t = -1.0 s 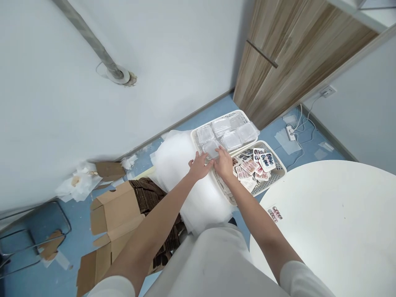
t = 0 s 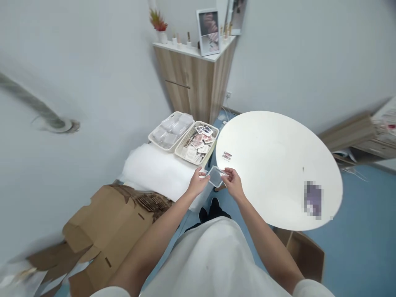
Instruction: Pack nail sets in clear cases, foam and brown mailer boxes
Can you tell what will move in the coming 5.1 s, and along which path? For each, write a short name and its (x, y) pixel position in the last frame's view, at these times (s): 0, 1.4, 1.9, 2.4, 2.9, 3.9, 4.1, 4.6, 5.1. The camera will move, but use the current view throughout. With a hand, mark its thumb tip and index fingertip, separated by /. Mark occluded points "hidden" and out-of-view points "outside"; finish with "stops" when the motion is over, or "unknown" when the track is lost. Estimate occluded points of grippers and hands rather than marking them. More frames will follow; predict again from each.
clear plastic hinged case: (215, 177) (293, 189) (284, 188) (287, 187) (289, 187) (293, 185) (292, 185) (287, 183) (274, 188)
left hand: (209, 175)/(203, 168) (293, 189)/(288, 187) (281, 182)/(279, 180) (281, 198)/(283, 174) (285, 197)/(286, 177) (287, 190)/(282, 178) (284, 193)/(280, 183) (282, 192)/(277, 185) (269, 195)/(265, 189)
right hand: (222, 176)/(224, 169) (288, 193)/(291, 190) (282, 200)/(287, 191) (288, 200)/(292, 189) (294, 201)/(297, 188) (303, 193)/(302, 184) (308, 184)/(302, 183) (306, 184)/(295, 181) (282, 199)/(279, 193)

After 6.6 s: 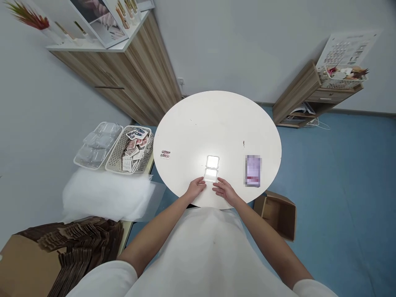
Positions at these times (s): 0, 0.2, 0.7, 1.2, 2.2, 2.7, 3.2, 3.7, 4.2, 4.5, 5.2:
clear plastic hinged case: (212, 169) (212, 168) (213, 165) (213, 165) (213, 165) (213, 165) (213, 165) (213, 165) (213, 165) (213, 165) (199, 181)
card of red press-on nails: (165, 154) (165, 154) (165, 154) (165, 154) (165, 156) (178, 161) (210, 170) (211, 172) (212, 171) (211, 173) (197, 186)
left hand: (206, 185)/(203, 179) (207, 183)/(204, 176) (207, 182)/(203, 175) (172, 173)/(173, 168) (164, 161)/(164, 150) (174, 167)/(177, 154) (204, 176)/(207, 164) (206, 179)/(209, 166) (207, 178)/(210, 164) (208, 179)/(208, 168) (194, 183)/(194, 181)
right hand: (218, 183)/(217, 179) (218, 180)/(217, 176) (218, 180)/(219, 176) (198, 186)/(199, 185) (172, 162)/(173, 152) (183, 169)/(187, 155) (214, 179)/(216, 165) (216, 179)/(217, 167) (216, 179)/(217, 166) (214, 180)/(218, 168) (202, 193)/(207, 180)

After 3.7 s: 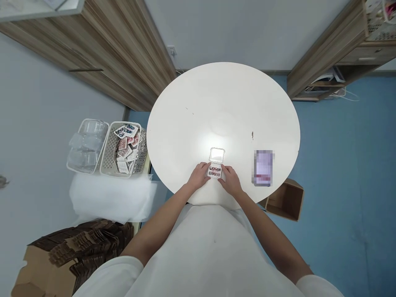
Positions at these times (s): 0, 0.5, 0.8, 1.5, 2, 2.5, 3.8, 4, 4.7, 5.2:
clear plastic hinged case: (216, 162) (216, 162) (216, 164) (201, 185) (197, 194) (197, 202) (214, 195) (220, 194) (228, 191) (220, 184)
card of red press-on nails: (215, 172) (215, 170) (215, 173) (200, 192) (195, 201) (193, 208) (214, 196) (220, 194) (228, 191) (220, 184)
left hand: (210, 178)/(213, 164) (210, 178)/(213, 162) (211, 180)/(211, 166) (196, 189)/(195, 184) (188, 200)/(192, 190) (186, 205)/(190, 196) (205, 201)/(207, 190) (213, 200)/(213, 191) (222, 198)/(219, 189) (210, 194)/(207, 181)
right hand: (220, 179)/(221, 164) (220, 178)/(221, 164) (218, 180)/(223, 166) (206, 198)/(210, 183) (208, 200)/(208, 190) (206, 201)/(207, 192) (221, 204)/(227, 186) (226, 203)/(231, 184) (234, 198)/(237, 180) (225, 189)/(230, 179)

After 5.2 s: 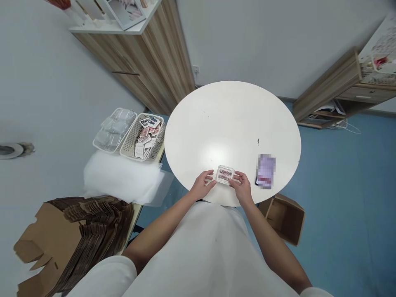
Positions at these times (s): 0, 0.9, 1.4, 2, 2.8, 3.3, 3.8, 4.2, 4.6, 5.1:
clear plastic hinged case: (225, 175) (175, 151) (172, 144) stops
card of red press-on nails: (225, 175) (175, 151) (172, 144) stops
left hand: (215, 182)/(214, 172) (172, 154)/(171, 150) (171, 149)/(169, 144) (170, 148)/(169, 143) (167, 163)/(167, 159) (154, 186)/(154, 182) (121, 203)/(122, 197) (116, 180)/(116, 178) (123, 170)/(128, 174) (131, 177)/(133, 177)
right hand: (230, 179)/(234, 173) (177, 158)/(182, 149) (173, 152)/(180, 143) (172, 152)/(179, 143) (188, 168)/(191, 162) (178, 181)/(179, 177) (139, 194)/(141, 189) (133, 185)/(133, 177) (136, 174)/(131, 167) (139, 187)/(127, 189)

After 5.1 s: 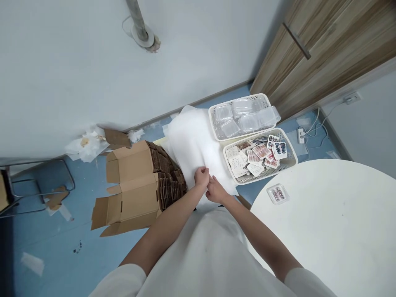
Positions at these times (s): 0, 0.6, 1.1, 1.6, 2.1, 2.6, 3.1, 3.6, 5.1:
clear plastic hinged case: (278, 194) (278, 194) (278, 194) (278, 194) (278, 194) (278, 194) (278, 194) (278, 194) (289, 236)
card of red press-on nails: (278, 194) (278, 194) (278, 194) (278, 194) (278, 194) (278, 194) (278, 194) (278, 194) (288, 236)
white foam sheet: (198, 157) (197, 157) (199, 160) (216, 174) (269, 210) (297, 241) (284, 238) stops
left hand: (207, 169)/(206, 168) (202, 172)/(202, 172) (209, 182)/(204, 176) (211, 201)/(204, 186) (247, 227)/(246, 209) (276, 248)/(279, 232) (280, 248)/(284, 234) (276, 261)/(285, 256) (274, 233)/(285, 227)
right hand: (210, 193)/(199, 182) (211, 171)/(215, 159) (216, 167)/(213, 167) (237, 200)/(235, 188) (288, 275)/(287, 258) outside/(314, 289) (302, 295)/(314, 289) (302, 292)/(302, 278) (279, 251)/(290, 244)

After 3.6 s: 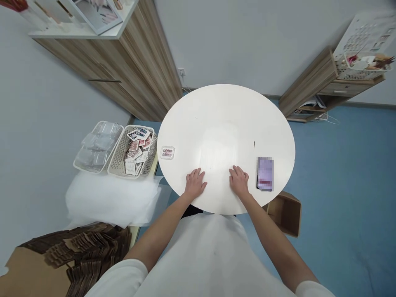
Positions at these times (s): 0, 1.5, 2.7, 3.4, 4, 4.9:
clear plastic hinged case: (167, 153) (195, 164) (217, 179) stops
card of red press-on nails: (167, 153) (195, 164) (217, 180) (217, 180) (217, 180) hidden
left hand: (205, 183)/(206, 175) (185, 173)/(188, 163) (207, 193)/(208, 184) (198, 191)/(203, 191) (199, 181)/(199, 183) (211, 192)/(216, 182)
right hand: (232, 177)/(228, 171) (195, 178)/(197, 167) (219, 202)/(219, 195) (221, 203)/(222, 195) (231, 185)/(231, 189) (223, 187)/(220, 184)

